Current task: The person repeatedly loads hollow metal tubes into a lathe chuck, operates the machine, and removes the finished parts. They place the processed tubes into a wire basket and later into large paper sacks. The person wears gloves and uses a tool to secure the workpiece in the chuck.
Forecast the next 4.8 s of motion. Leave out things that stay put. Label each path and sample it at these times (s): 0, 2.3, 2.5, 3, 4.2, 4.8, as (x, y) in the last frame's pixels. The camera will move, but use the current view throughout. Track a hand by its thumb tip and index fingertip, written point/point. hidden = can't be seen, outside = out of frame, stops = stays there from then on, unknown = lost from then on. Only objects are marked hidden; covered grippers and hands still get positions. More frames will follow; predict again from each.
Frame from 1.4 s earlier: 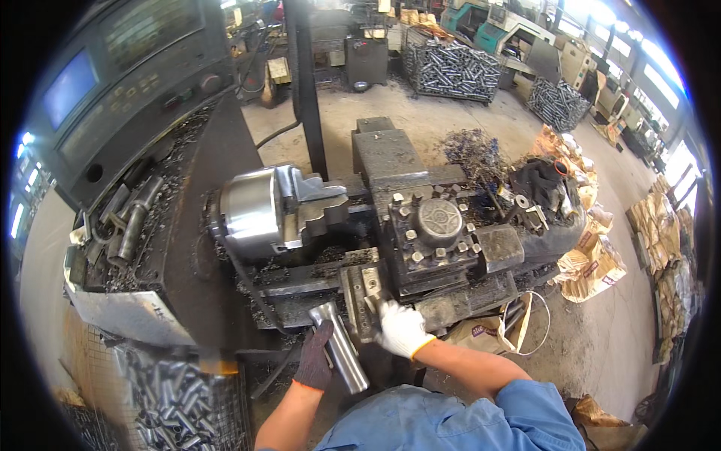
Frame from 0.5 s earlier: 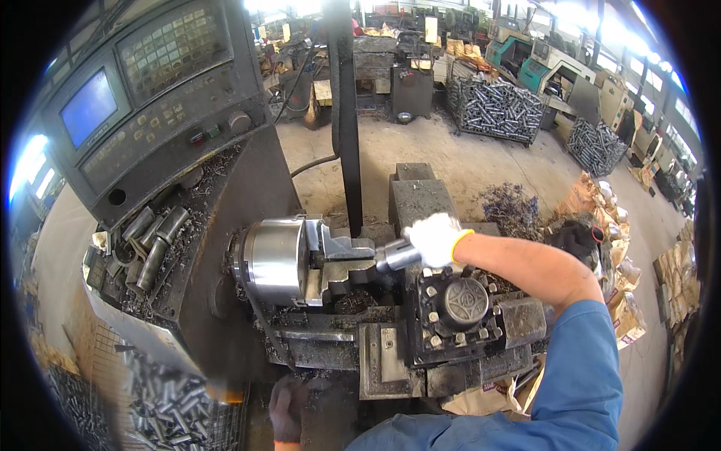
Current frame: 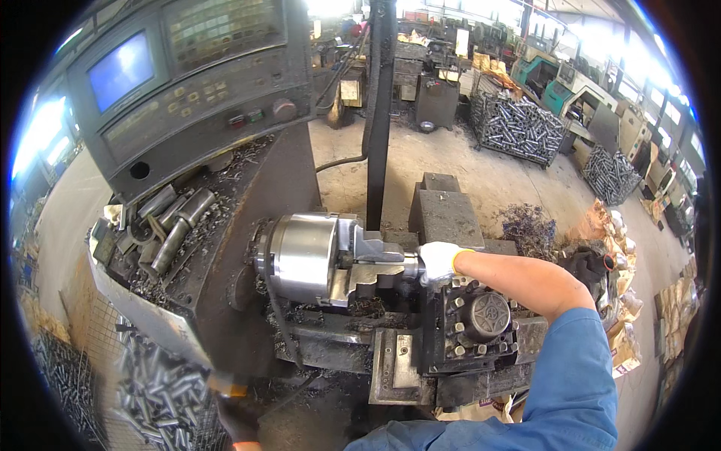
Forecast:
right hand: (420, 282)/(417, 263) outside outside unknown

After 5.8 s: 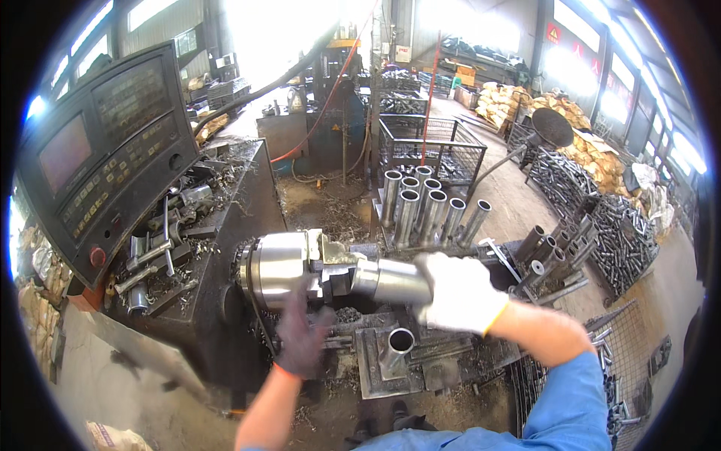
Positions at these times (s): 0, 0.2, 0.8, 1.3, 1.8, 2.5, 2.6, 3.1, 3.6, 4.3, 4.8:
flared steel tube: (389, 282) (355, 382) (405, 389) (459, 364) stops
flared steel tube: (397, 351) (397, 351) (397, 351) (391, 341) (334, 375) (416, 240) (411, 225) (377, 273) stops
curved steel sleeve half: (400, 274) (362, 372) (374, 378) (374, 373) (375, 366) (443, 246) (420, 226) (376, 270) (378, 271) hidden hidden
curved steel sleeve half: (398, 297) (366, 391) (358, 409) (386, 389) (328, 386) (437, 273) (420, 242) (377, 282) (379, 282) hidden hidden
left hand: (338, 309)/(312, 275) (356, 386)/(347, 365) (345, 387)/(356, 383) (403, 352)/(381, 322) (295, 348)/(327, 351) (380, 280)/(375, 259) (375, 292)/(366, 270) (368, 325)/(365, 314) (221, 422)/(240, 422) (215, 420)/(231, 421) (151, 277)/(121, 252)
right hand: (423, 308)/(424, 268) (389, 404)/(384, 354) (406, 414)/(401, 383) (425, 415)/(432, 404) (384, 374)/(385, 363) (449, 285)/(434, 218) (443, 250)/(427, 204) (396, 288)/(393, 271) (403, 289)/(399, 273) (373, 284)/(374, 270) (501, 327)/(499, 311)

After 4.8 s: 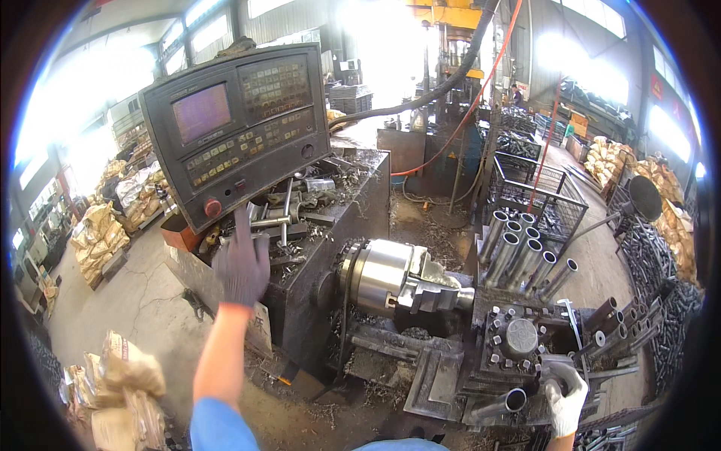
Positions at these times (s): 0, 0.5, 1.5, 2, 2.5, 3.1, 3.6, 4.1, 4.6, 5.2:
left hand: (261, 241)/(238, 211) (375, 403)/(371, 388) unknown
right hand: (549, 382)/(553, 367) (530, 417)/(535, 400) unknown

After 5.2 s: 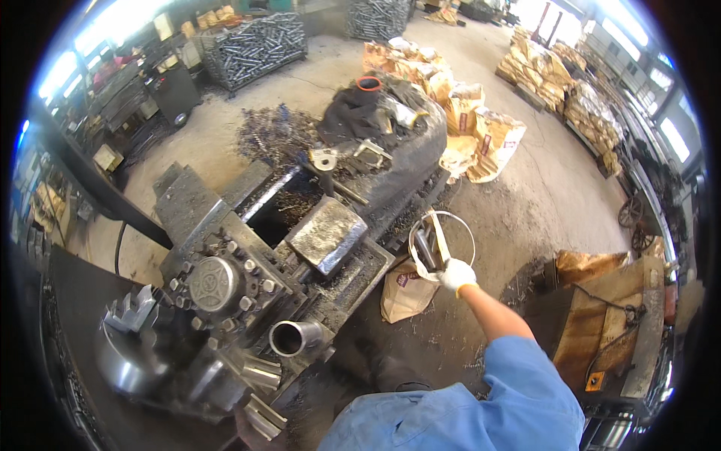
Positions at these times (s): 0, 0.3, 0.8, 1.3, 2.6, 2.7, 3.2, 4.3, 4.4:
flared steel tube: (299, 338) (296, 340) (230, 427) (130, 284) (137, 319) (137, 319) hidden hidden hidden
steel split sleeve half: (261, 373) (261, 373) (245, 369) (144, 263) hidden hidden hidden hidden hidden
steel split sleeve half: (265, 417) (286, 408) (242, 428) (158, 271) hidden hidden hidden hidden hidden
left hand: (231, 405)/(248, 388) (256, 399)/(267, 383) (211, 407)/(232, 395) (187, 409)/(178, 386) (121, 435)/(105, 435) (80, 384)/(62, 387) (262, 445)/(256, 445) outside/(476, 448) outside
right hand: (437, 274)/(445, 270) (301, 347)/(301, 320) (253, 383)/(250, 360) (172, 254)/(146, 238) (225, 347)/(194, 332) (233, 348)/(208, 331) (289, 411)/(279, 414) outside outside

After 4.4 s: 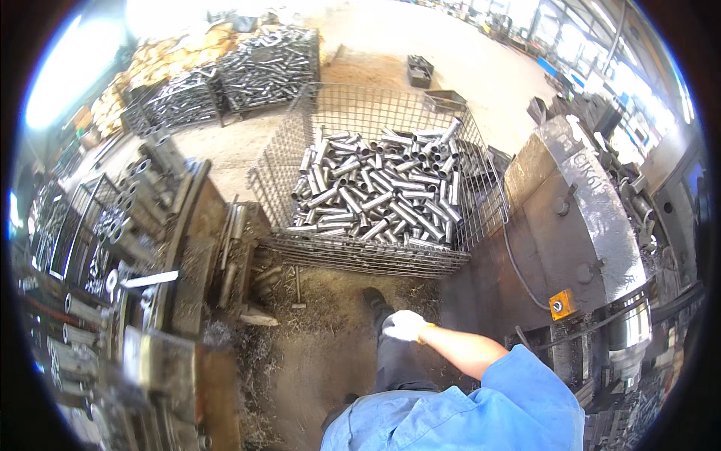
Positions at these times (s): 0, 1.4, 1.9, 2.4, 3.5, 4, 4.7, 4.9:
hollow steel tube: hidden (380, 237) outside outside outside stops
hollow steel tube: hidden (379, 228) (231, 410) (163, 437) stops
left hand: (282, 425)/(286, 424) (379, 274)/(360, 256) outside outside unknown
right hand: (386, 330)/(387, 327) (389, 239)/(389, 236) (236, 404)/(215, 386) outside/(151, 439) (115, 426)/(114, 418) (128, 430)/(124, 425) (126, 422)/(116, 423) (124, 424)/(126, 416)

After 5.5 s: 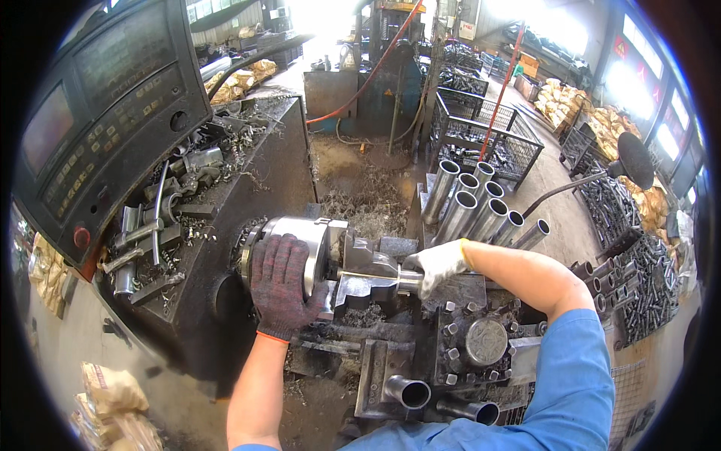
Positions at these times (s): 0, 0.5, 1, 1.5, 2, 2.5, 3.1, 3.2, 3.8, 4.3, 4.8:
left hand: (322, 282)/(302, 247) (324, 281)/(299, 244) (324, 280)/(300, 247) (323, 281)/(300, 247) (322, 281)/(300, 248) (322, 281)/(299, 248) (319, 281)/(300, 247) (318, 280)/(300, 246) (346, 287)/(332, 254) (391, 290)/(399, 267) (395, 291)/(402, 256)
right hand: (422, 299)/(407, 282) (421, 300)/(403, 266) (401, 297)/(395, 264) (412, 304)/(410, 268) (398, 295)/(401, 264) (407, 298)/(401, 280) (394, 263)/(392, 265) (393, 262)/(392, 264) (405, 290)/(397, 257) (395, 296)/(397, 270) (402, 291)/(401, 292)

